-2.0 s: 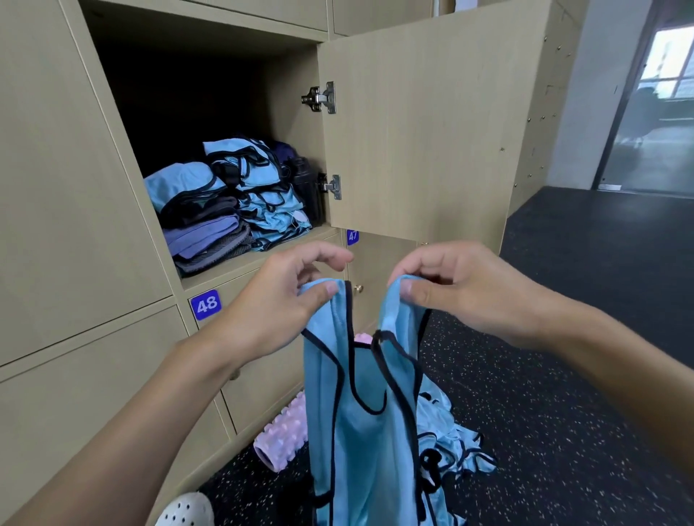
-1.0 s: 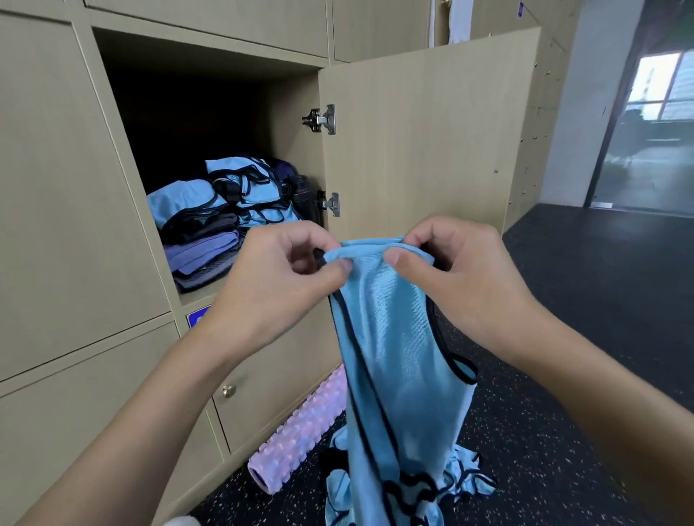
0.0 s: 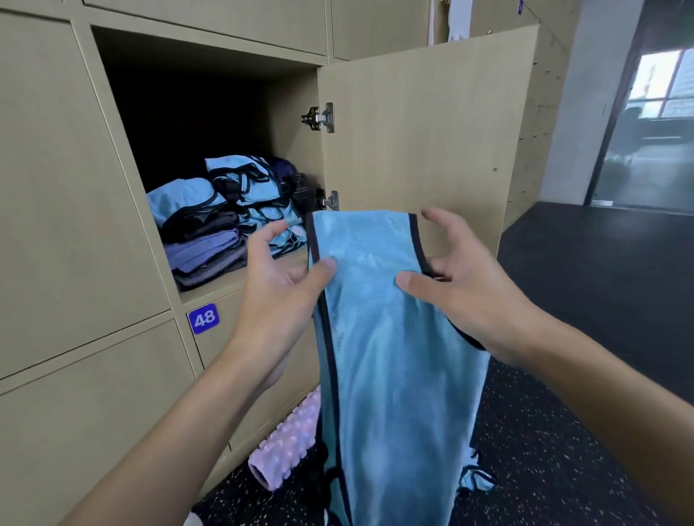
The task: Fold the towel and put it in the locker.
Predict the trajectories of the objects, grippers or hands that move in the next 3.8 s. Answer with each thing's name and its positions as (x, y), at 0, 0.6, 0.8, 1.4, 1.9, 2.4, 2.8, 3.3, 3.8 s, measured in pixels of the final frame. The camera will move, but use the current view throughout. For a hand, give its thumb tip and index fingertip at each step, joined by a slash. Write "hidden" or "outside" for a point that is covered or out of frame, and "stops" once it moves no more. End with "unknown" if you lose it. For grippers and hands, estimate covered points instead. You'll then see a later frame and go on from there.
light blue sports bib with black trim: (396, 369) (397, 397) (375, 393) (380, 371) (377, 378) (376, 382) (372, 384) (386, 396) (393, 399)
left hand: (337, 260)/(296, 220) (395, 325)/(385, 287) (355, 277)/(337, 244) (340, 273)/(298, 221) (334, 282)/(279, 225) (339, 281)/(270, 232) (344, 293)/(288, 232) (347, 305)/(306, 259) (354, 328)/(296, 256)
right hand: (396, 274)/(421, 204) (394, 292)/(399, 226) (386, 318)/(389, 224) (388, 294)/(422, 209) (375, 295)/(418, 203) (369, 317)/(392, 219) (363, 316)/(394, 218) (363, 300)/(406, 215) (368, 298)/(418, 214)

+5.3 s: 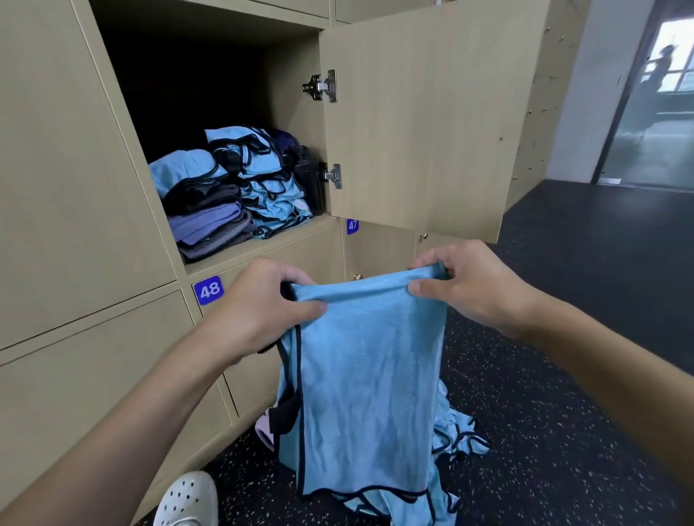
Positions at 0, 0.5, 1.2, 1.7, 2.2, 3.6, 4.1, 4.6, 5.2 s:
light blue sports bib with black trim: (363, 385) (369, 346) (354, 374) (356, 358) (386, 352) (375, 317) (394, 305) (374, 318) (364, 277)
left hand: (326, 305)/(325, 301) (322, 268)/(305, 284) (357, 268)/(351, 298) (344, 277)/(352, 269) (398, 285)/(338, 236) (352, 270)/(314, 222) (399, 322)/(368, 216) (359, 303)/(359, 273) (370, 301)/(353, 185)
right hand: (406, 286)/(406, 279) (403, 271)/(416, 267) (362, 299)/(365, 304) (376, 292)/(356, 268) (375, 268)/(407, 213) (365, 292)/(385, 203) (390, 260)/(393, 190) (375, 350)/(359, 248) (378, 300)/(378, 262)

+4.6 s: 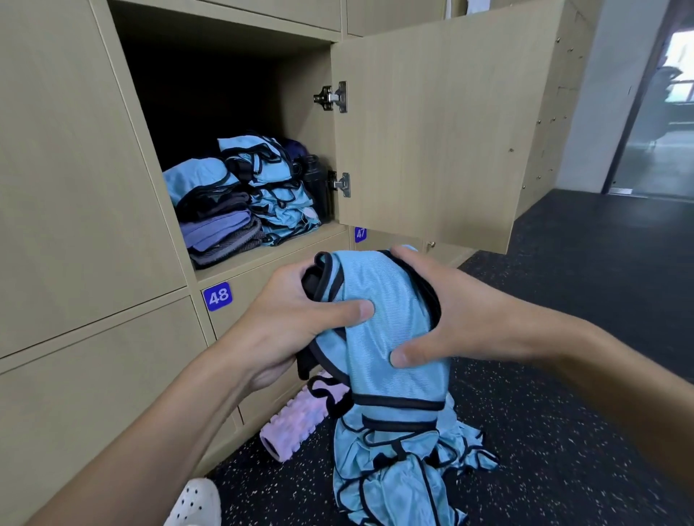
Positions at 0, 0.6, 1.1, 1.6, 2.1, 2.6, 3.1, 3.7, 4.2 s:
light blue sports bib with black trim: (385, 331) (376, 295) (321, 204) (265, 130) (245, 134) (245, 151) (246, 140) stops
left hand: (369, 315)/(369, 284) (380, 313)/(364, 197) (325, 209)/(304, 180) (267, 139)/(246, 109) (239, 134)/(227, 113) (239, 149)/(223, 134) (241, 140)/(224, 120) (292, 187)/(292, 186) (372, 369)/(372, 370)
right hand: (385, 362)/(370, 259) (388, 311)/(388, 273) (340, 198)/(334, 175) (267, 136)/(279, 106) (246, 138)/(253, 114) (248, 154)/(254, 133) (252, 150)/(257, 124) (302, 197)/(306, 180) (395, 364)/(398, 352)

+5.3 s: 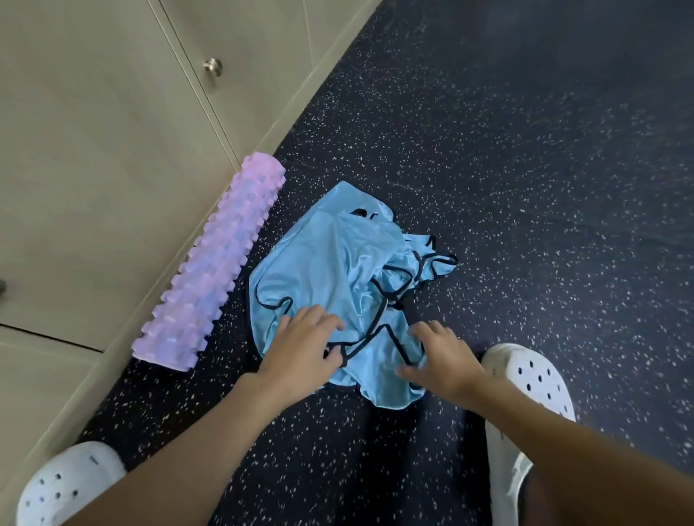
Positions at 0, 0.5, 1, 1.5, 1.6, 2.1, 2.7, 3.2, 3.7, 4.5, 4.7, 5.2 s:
light blue sports bib with black trim: (363, 352) (361, 342) (320, 255) (183, 166) (184, 203) (226, 266) (158, 263) (190, 237) (76, 186) (188, 158) (196, 179) (107, 281)
left hand: (342, 340)/(348, 320) (401, 374)/(393, 355) outside unknown
right hand: (395, 366)/(407, 333) (408, 340)/(412, 347) outside unknown

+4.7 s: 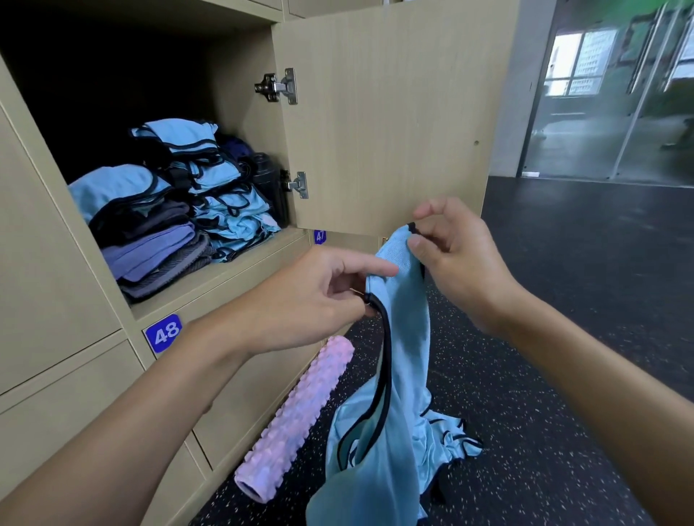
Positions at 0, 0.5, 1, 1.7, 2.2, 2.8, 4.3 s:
light blue sports bib with black trim: (385, 390) (351, 417) (350, 408) (383, 403) (389, 402) (365, 380) (367, 411)
left hand: (367, 298)/(406, 273) (364, 259)/(368, 267) (356, 242)/(354, 254) (353, 284)/(336, 299) (380, 306)/(365, 253) (301, 231)/(291, 246) (385, 320)/(386, 287)
right hand: (409, 232)/(411, 218) (354, 310)/(367, 310) (355, 307)/(357, 315) (365, 291)/(363, 312) (380, 297)/(378, 315) (400, 297)/(395, 307) (408, 271)/(407, 265)

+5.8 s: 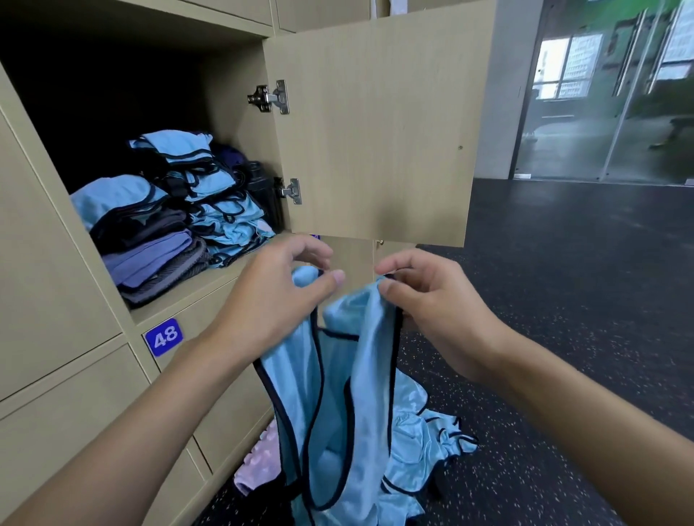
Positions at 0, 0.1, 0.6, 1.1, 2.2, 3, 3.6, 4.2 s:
light blue sports bib with black trim: (338, 401) (344, 408) (352, 402) (357, 396) (358, 399) (342, 412) (340, 412) (358, 402)
left hand: (343, 274)/(335, 262) (373, 298)/(360, 289) (363, 281)/(356, 283) (358, 284)/(358, 283) (357, 275)/(358, 278) (395, 303)/(376, 301) (361, 295)/(366, 302) (338, 272)/(348, 269)
right hand: (378, 285)/(372, 275) (382, 279)/(377, 267) (382, 297)/(384, 248) (389, 288)/(397, 245) (393, 285)/(408, 285) (393, 300)/(368, 284) (379, 310)/(380, 311) (393, 297)/(381, 304)

